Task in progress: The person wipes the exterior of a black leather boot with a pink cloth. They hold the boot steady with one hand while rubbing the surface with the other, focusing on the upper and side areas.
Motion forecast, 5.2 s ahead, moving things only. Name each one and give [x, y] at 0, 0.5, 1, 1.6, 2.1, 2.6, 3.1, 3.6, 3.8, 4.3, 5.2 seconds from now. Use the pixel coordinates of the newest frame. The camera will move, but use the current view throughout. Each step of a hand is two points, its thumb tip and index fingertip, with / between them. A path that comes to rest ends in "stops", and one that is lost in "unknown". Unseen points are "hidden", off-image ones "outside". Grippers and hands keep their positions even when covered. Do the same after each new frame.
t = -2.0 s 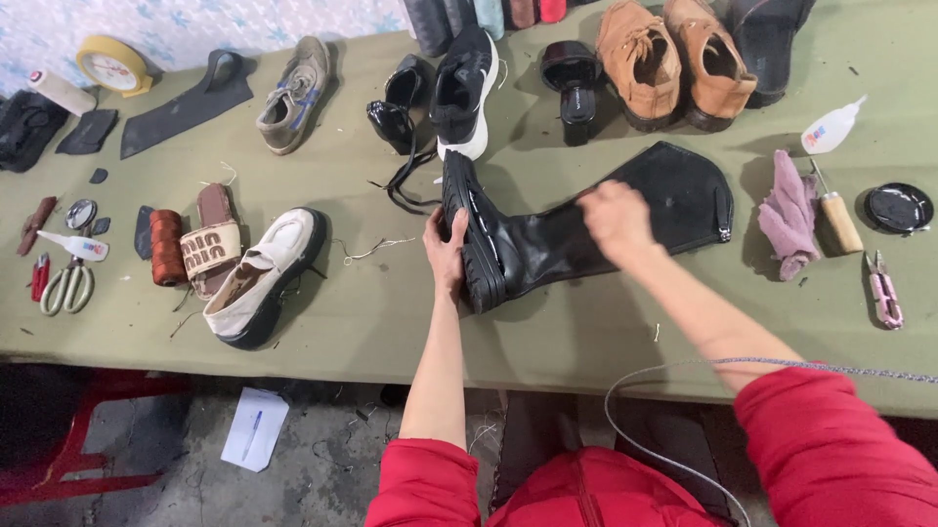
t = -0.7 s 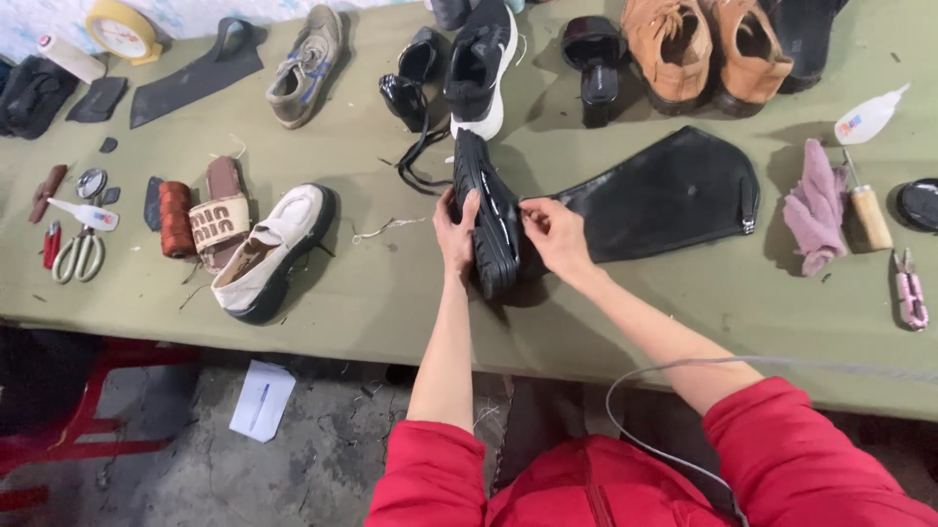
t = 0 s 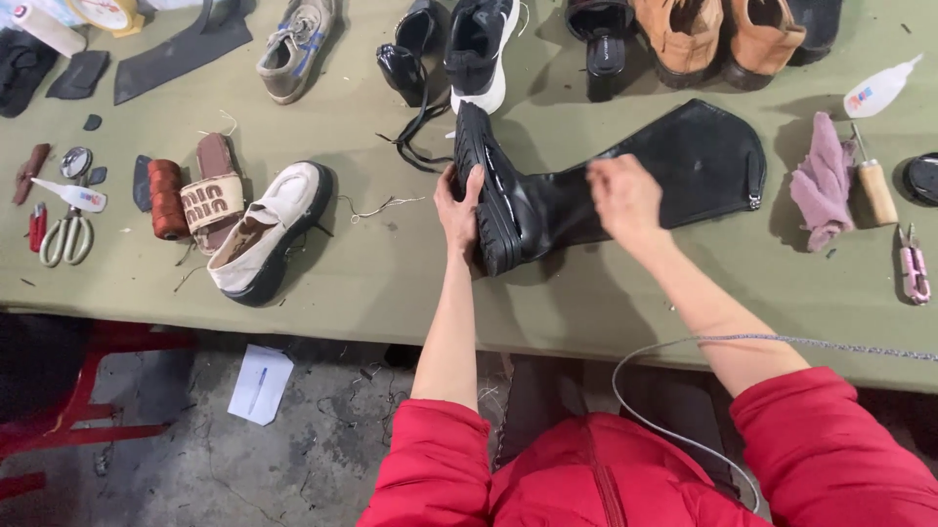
small polishing pad: [591, 170] [638, 151] [678, 124] [687, 138] [697, 148] [912, 177] [929, 172] [748, 141] [596, 150] [575, 167] [581, 170]
right hand: [589, 180]/[590, 175] [636, 168]/[634, 164] [683, 141]/[678, 134] [694, 154]/[690, 145] [715, 159]/[702, 149] outside/[915, 171] outside/[923, 172] [761, 142]/[751, 136] [602, 160]/[596, 154] [575, 185]/[572, 179] [590, 179]/[585, 174]

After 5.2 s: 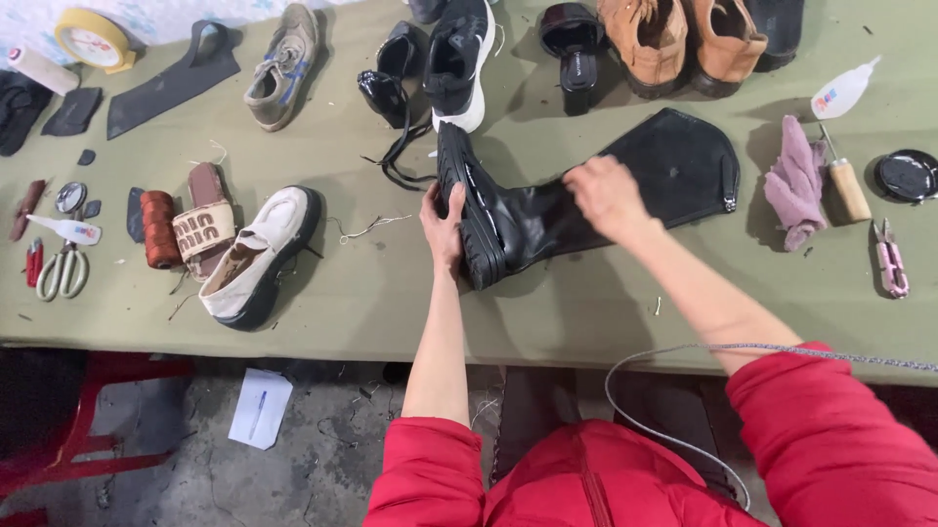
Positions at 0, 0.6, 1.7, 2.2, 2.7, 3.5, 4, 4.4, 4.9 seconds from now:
small polishing pad: [567, 179] [572, 169] [568, 192] hidden hidden [703, 135] [691, 138] [582, 183] [626, 152]
right hand: [576, 187]/[571, 181] [575, 180]/[574, 177] [571, 198]/[571, 194] [687, 143]/[683, 148] [725, 121]/[725, 135] [703, 151]/[702, 142] [687, 149]/[686, 144] [590, 191]/[581, 192] [630, 155]/[633, 157]

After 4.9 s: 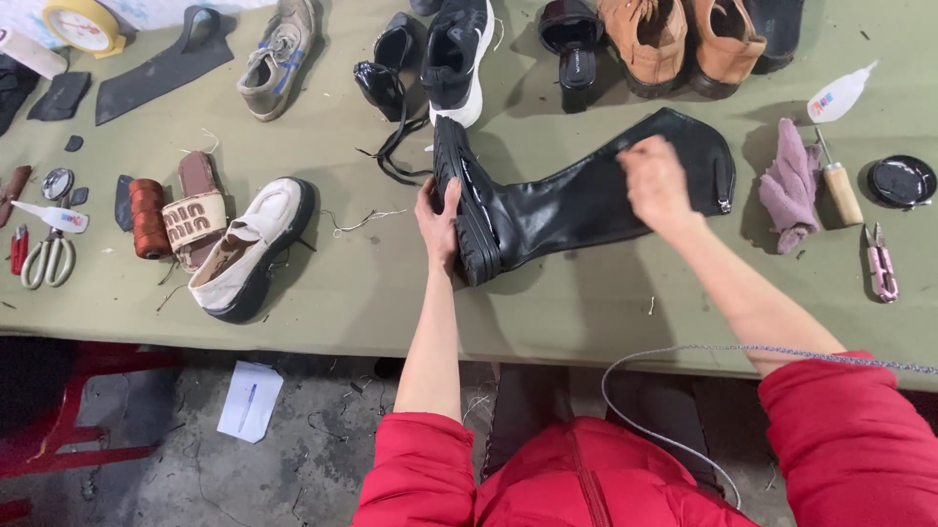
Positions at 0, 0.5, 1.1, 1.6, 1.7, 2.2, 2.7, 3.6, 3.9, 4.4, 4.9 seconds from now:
tall black leather boot: [558, 211] [558, 211] [560, 208] [557, 212] [556, 210] [555, 210] [551, 210] [559, 209] [558, 208] [559, 190] [552, 204]
small polishing pad: [621, 151] [661, 140] [618, 182] [675, 181] [632, 192] [697, 180] [689, 123] [591, 191] [686, 155] [529, 210] [543, 211]
right hand: [626, 154]/[628, 155] [672, 136]/[680, 147] [628, 178]/[636, 182] [687, 192]/[687, 177] [650, 184]/[655, 184] [700, 187]/[699, 178] [705, 128]/[701, 120] [604, 194]/[601, 187] [697, 164]/[696, 157] [541, 221]/[540, 214] [564, 220]/[561, 216]

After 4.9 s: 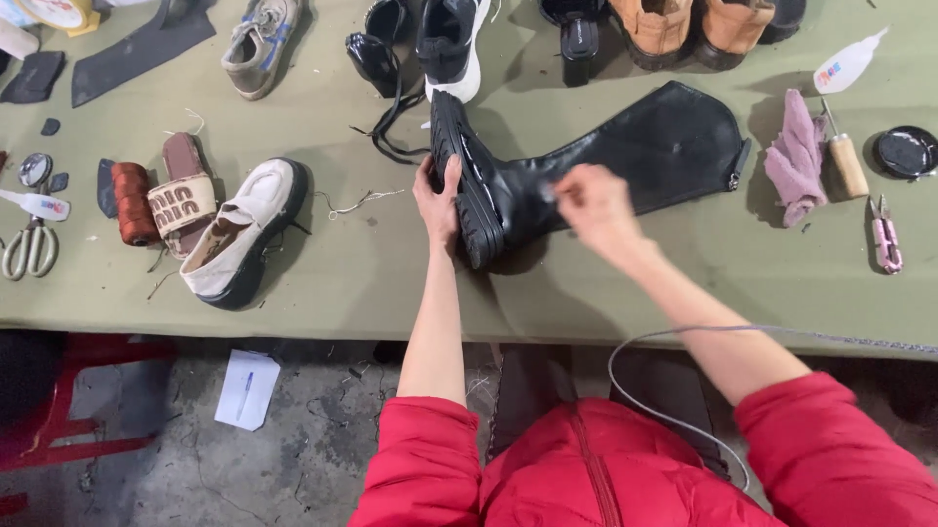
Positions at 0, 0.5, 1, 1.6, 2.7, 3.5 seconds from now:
tall black leather boot: [557, 183] [551, 184] [548, 191] [540, 196] [556, 189] [554, 193]
small polishing pad: [548, 190] [541, 184] [553, 158] [534, 153] [613, 125] [572, 151]
right hand: [569, 199]/[567, 194] [556, 194]/[555, 187] [566, 171]/[565, 166] [546, 167]/[544, 160] [618, 137]/[618, 129] [576, 160]/[579, 156]

